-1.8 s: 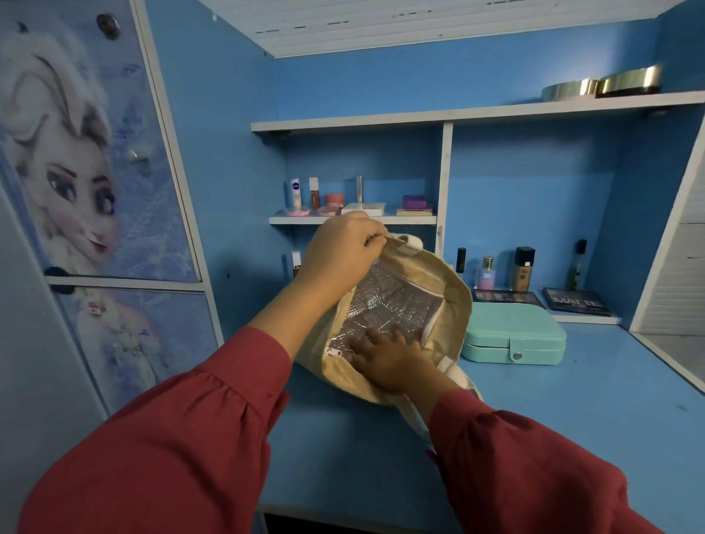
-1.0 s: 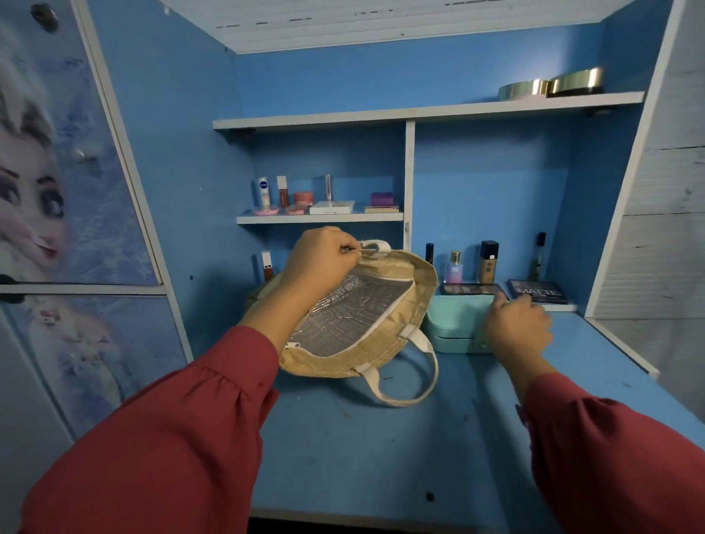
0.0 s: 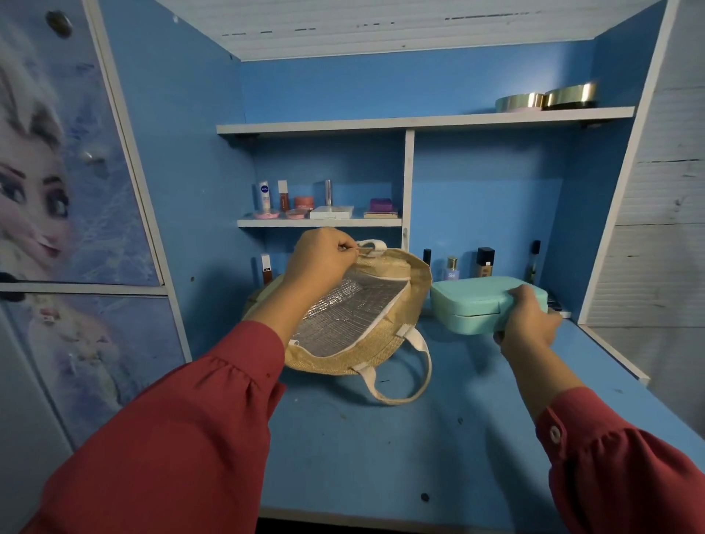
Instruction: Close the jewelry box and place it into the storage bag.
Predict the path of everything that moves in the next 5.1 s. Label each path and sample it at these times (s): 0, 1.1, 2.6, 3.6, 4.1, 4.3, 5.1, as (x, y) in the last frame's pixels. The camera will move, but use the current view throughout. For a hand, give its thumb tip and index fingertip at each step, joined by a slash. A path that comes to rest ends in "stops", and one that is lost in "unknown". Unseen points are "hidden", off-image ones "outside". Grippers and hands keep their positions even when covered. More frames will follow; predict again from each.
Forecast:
mint green jewelry box: (486, 304) (334, 307) (342, 332) (342, 332) (342, 332) (342, 332) hidden
tan tote storage bag: (346, 312) (348, 313) (346, 334) (341, 331) (336, 336) stops
left hand: (351, 247)/(356, 244) (351, 244)/(356, 244) (378, 278)/(379, 278) (309, 358)/(345, 287) (308, 361)/(354, 295) (308, 366)/(358, 301) (309, 361)/(351, 304)
right hand: (513, 289)/(532, 304) (337, 288)/(356, 297) (376, 370)/(360, 360) (308, 353)/(304, 355) (318, 355)/(319, 358) (322, 356)/(323, 360) (334, 370)/(331, 369)

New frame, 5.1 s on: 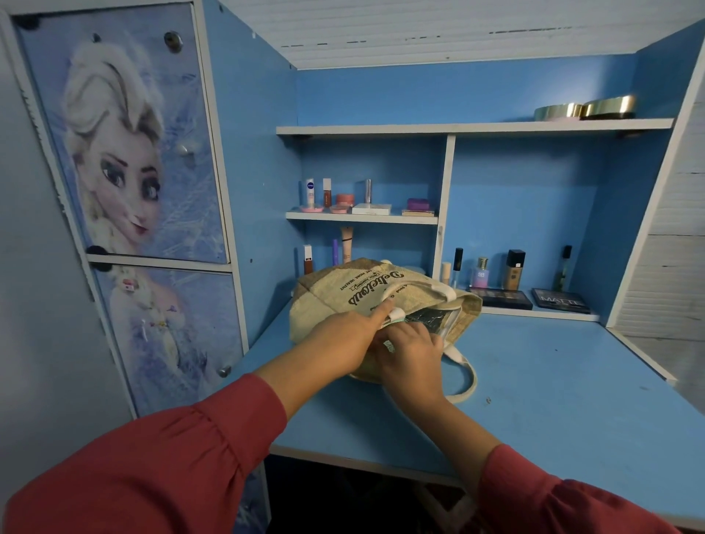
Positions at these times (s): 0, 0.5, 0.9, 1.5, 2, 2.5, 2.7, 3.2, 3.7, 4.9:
tan tote storage bag: (379, 314) (378, 319) (378, 321) (403, 338) (431, 330) (428, 306) (431, 306) (436, 290) (438, 288) (455, 286)
left hand: (355, 334)/(395, 288) (333, 338)/(379, 293) (342, 346)/(386, 305) (406, 268)/(394, 284) (357, 286)/(338, 300) (369, 270)/(324, 262) (372, 270)/(339, 265) (360, 256)/(358, 260) (381, 278)/(352, 262) (393, 306)/(384, 295)
right hand: (377, 345)/(373, 344) (477, 316)/(477, 323) (486, 311)/(483, 317) (447, 311)/(458, 319) (463, 268)/(455, 255) (432, 228)/(398, 217) (445, 224)/(425, 209) (519, 274)/(506, 279) (507, 277)/(514, 273) (520, 304)/(530, 289)

